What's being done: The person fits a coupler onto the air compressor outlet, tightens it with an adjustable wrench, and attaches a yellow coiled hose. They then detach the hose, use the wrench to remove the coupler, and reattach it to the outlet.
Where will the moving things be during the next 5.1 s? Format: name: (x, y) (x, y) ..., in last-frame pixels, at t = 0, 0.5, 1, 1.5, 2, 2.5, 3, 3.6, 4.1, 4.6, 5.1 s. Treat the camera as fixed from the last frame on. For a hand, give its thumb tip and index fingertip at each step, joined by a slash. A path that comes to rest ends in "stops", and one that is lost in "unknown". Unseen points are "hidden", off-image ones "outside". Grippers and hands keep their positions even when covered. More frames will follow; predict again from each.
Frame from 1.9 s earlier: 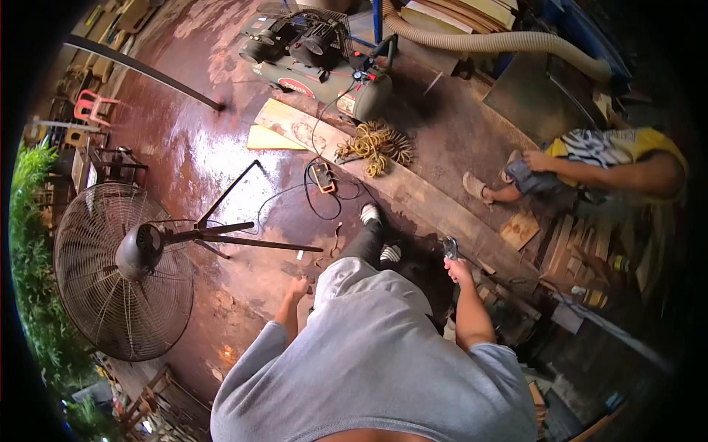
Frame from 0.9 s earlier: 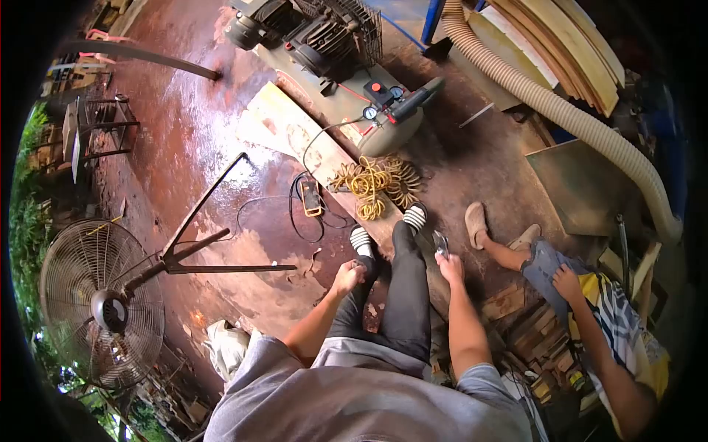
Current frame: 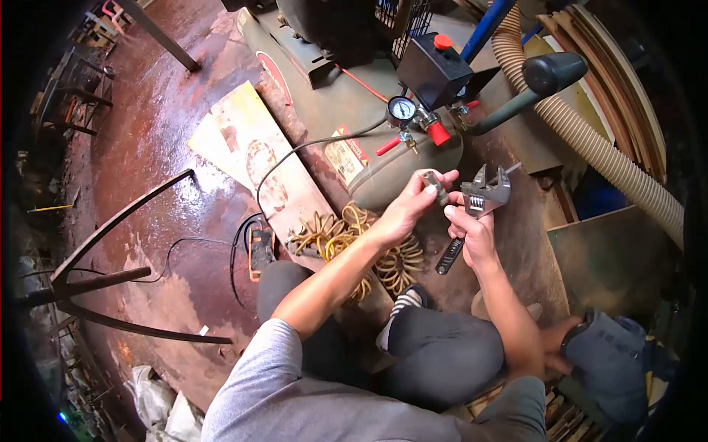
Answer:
adjustable wrench: (469, 219) (447, 218) (447, 202) (444, 196) (459, 211) (459, 205) (453, 215) (441, 227) (391, 241) (404, 242) (318, 179)
metal quick-connect coupler: (436, 187) (427, 180) (425, 165) (419, 162) (402, 168) (363, 147) (367, 146) hidden hidden (333, 154) (307, 137)
left hand: (434, 185)/(443, 175) (422, 180)/(436, 173) (415, 163)/(432, 152) (403, 153)/(424, 147) (399, 164)/(412, 162) (391, 151)/(380, 113) (389, 151)/(383, 120) (314, 147)/(329, 142) (311, 151)/(321, 159) (328, 148)/(341, 145) (306, 140)/(318, 134)
right hand: (449, 210)/(449, 201) (432, 200)/(433, 192) (432, 180)/(435, 173) (422, 173)/(429, 162) (454, 184)/(446, 185) (456, 176)/(444, 181) (446, 188)/(440, 197) (455, 182)/(429, 173) (407, 198)/(369, 204) (432, 199)/(405, 197) (351, 142)/(315, 150)

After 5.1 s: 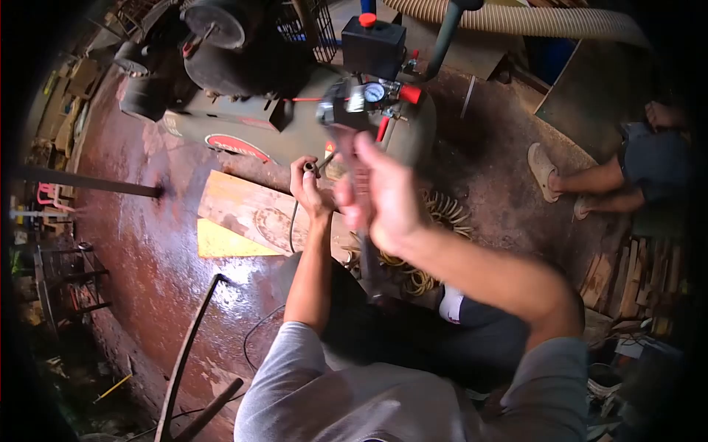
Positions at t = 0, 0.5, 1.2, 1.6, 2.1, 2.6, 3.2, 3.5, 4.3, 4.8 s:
adjustable wrench: (360, 182) (383, 196) (389, 185) (385, 185) (390, 186) (386, 181) (393, 182) (383, 185) (379, 181) (377, 178)
metal quick-connect coupler: (311, 169) (312, 205) (316, 226) (318, 237) hidden hidden hidden hidden hidden hidden
left hand: (312, 171)/(318, 161) (312, 208)/(316, 202) (322, 237)/(321, 234) (319, 237)/(318, 235) (329, 231)/(323, 232) (318, 234)/(305, 234) (320, 239)/(318, 249) (316, 244)/(310, 251) (320, 235)/(315, 230) (314, 240)/(310, 240)
right hand: (367, 135)/(339, 163) (404, 159)/(372, 166) (410, 150)/(378, 158) (401, 148)/(375, 157) (410, 144)/(389, 146) (406, 138)/(392, 137) (416, 137)/(398, 135) (407, 141)/(389, 137) (407, 139)/(395, 133) (406, 139)/(396, 131)

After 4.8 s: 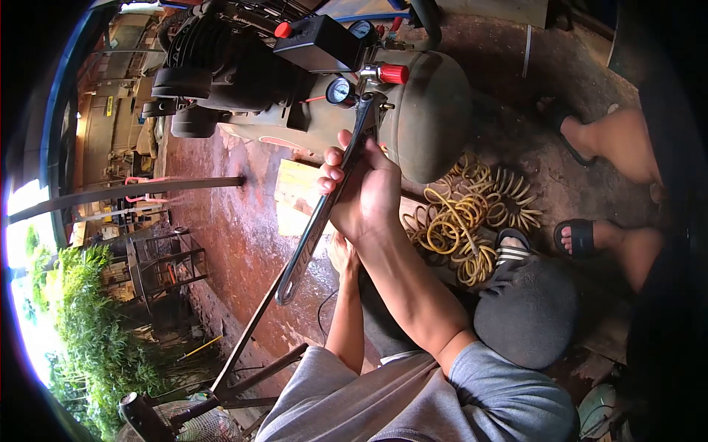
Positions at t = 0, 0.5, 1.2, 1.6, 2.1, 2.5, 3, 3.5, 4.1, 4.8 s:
adjustable wrench: (334, 191) (332, 193) (346, 186) (363, 181) (390, 166) (376, 186) (345, 189) (353, 181) (351, 183) (345, 185)
metal quick-connect coupler: hidden hidden (308, 236) (338, 242) (386, 217) (376, 234) (351, 236) (358, 228) (356, 228) (352, 230)
left hand: (348, 230)/(348, 228) (326, 229)/(336, 228) (330, 251)/(314, 232) (358, 249)/(345, 240) (404, 214)/(393, 216) (395, 231)/(383, 228) (364, 230)/(354, 233) stops
right hand: (374, 137)/(345, 137) (370, 136)/(345, 144) (370, 140)/(349, 152) (377, 146)/(359, 160) (395, 143)/(379, 158) (377, 176)/(361, 193) (372, 104)/(375, 109) (375, 109)/(379, 106) (372, 108)/(374, 96) (372, 104)/(377, 103)

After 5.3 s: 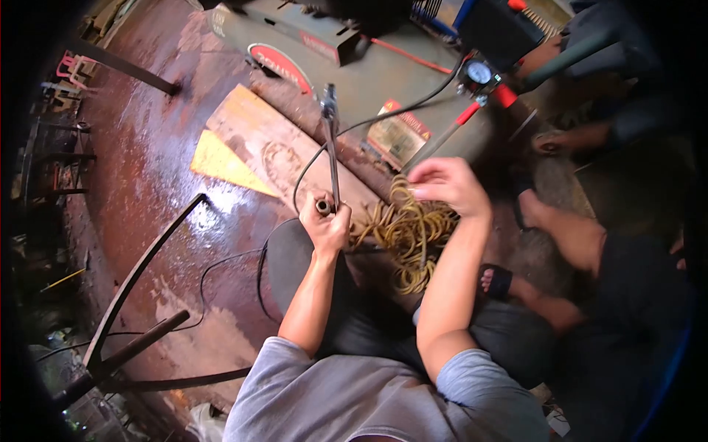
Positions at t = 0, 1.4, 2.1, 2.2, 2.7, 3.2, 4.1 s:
adjustable wrench: (332, 147) (274, 222) (286, 192) (293, 181) (304, 149) (341, 138) (312, 133)
metal quick-connect coupler: (323, 206) (286, 289) (290, 258) (295, 247) (301, 208) (393, 181) (500, 118)
left hand: (338, 205)/(329, 205) (300, 269)/(288, 275) (305, 248)/(294, 250) (309, 239)/(299, 241) (318, 211)/(267, 180) (347, 202)/(309, 160) (325, 167)/(313, 132)
right hand: (417, 190)/(412, 179) (365, 174)/(364, 171) (344, 177)/(347, 174) (344, 187)/(346, 184) (351, 197)/(347, 190) (422, 182)/(395, 153) (487, 114)/(494, 105)

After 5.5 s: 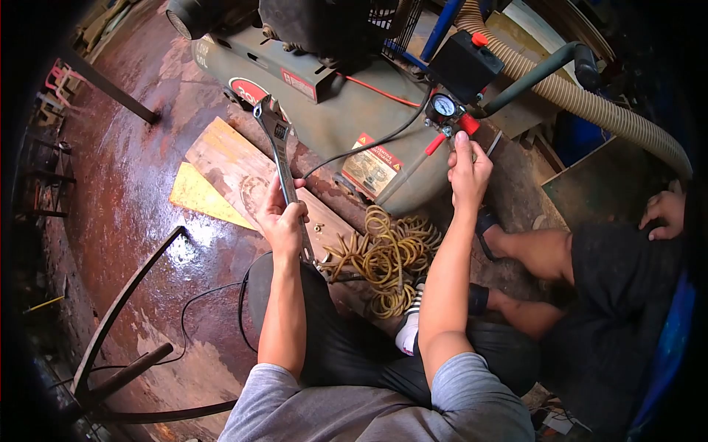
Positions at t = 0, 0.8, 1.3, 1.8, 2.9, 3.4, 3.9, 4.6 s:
adjustable wrench: (284, 171) (282, 174) (285, 171) (289, 171) (299, 165) (356, 139) (407, 176) (413, 193)
left hand: (297, 203)/(282, 168) (295, 204)/(279, 170) (298, 202)/(282, 170) (301, 203)/(286, 169) (312, 203)/(297, 168) (371, 197)/(354, 159) (418, 206)/(413, 186) (425, 216)/(413, 223)
right hand: (453, 139)/(455, 140) (457, 140)/(456, 143) (460, 141)/(457, 146) (457, 142)/(454, 144) (458, 135)/(456, 135) (462, 151)/(466, 142) (478, 179)/(485, 152) (447, 145)/(464, 137)

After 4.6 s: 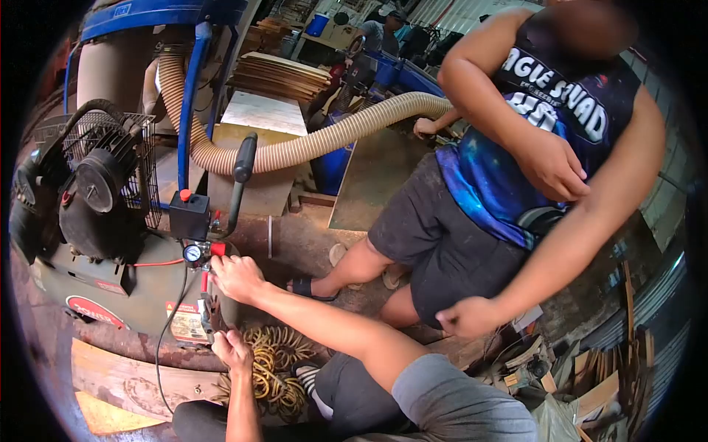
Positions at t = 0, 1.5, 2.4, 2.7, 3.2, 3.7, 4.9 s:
adjustable wrench: (215, 322) (215, 335) (255, 315) (306, 268) (290, 301) (278, 298) (261, 319)
left hand: (229, 330)/(231, 338) (227, 340)/(234, 340) (267, 325)/(276, 316) (233, 322)/(241, 275) (232, 294)/(246, 284) (220, 296)/(235, 286) (232, 307)/(233, 310)
right hand: (213, 277)/(219, 263) (217, 274)/(219, 263) (298, 342)/(289, 338) (327, 304)/(319, 298) (340, 310)/(314, 294) (281, 326)/(272, 295) (251, 311)/(247, 315)

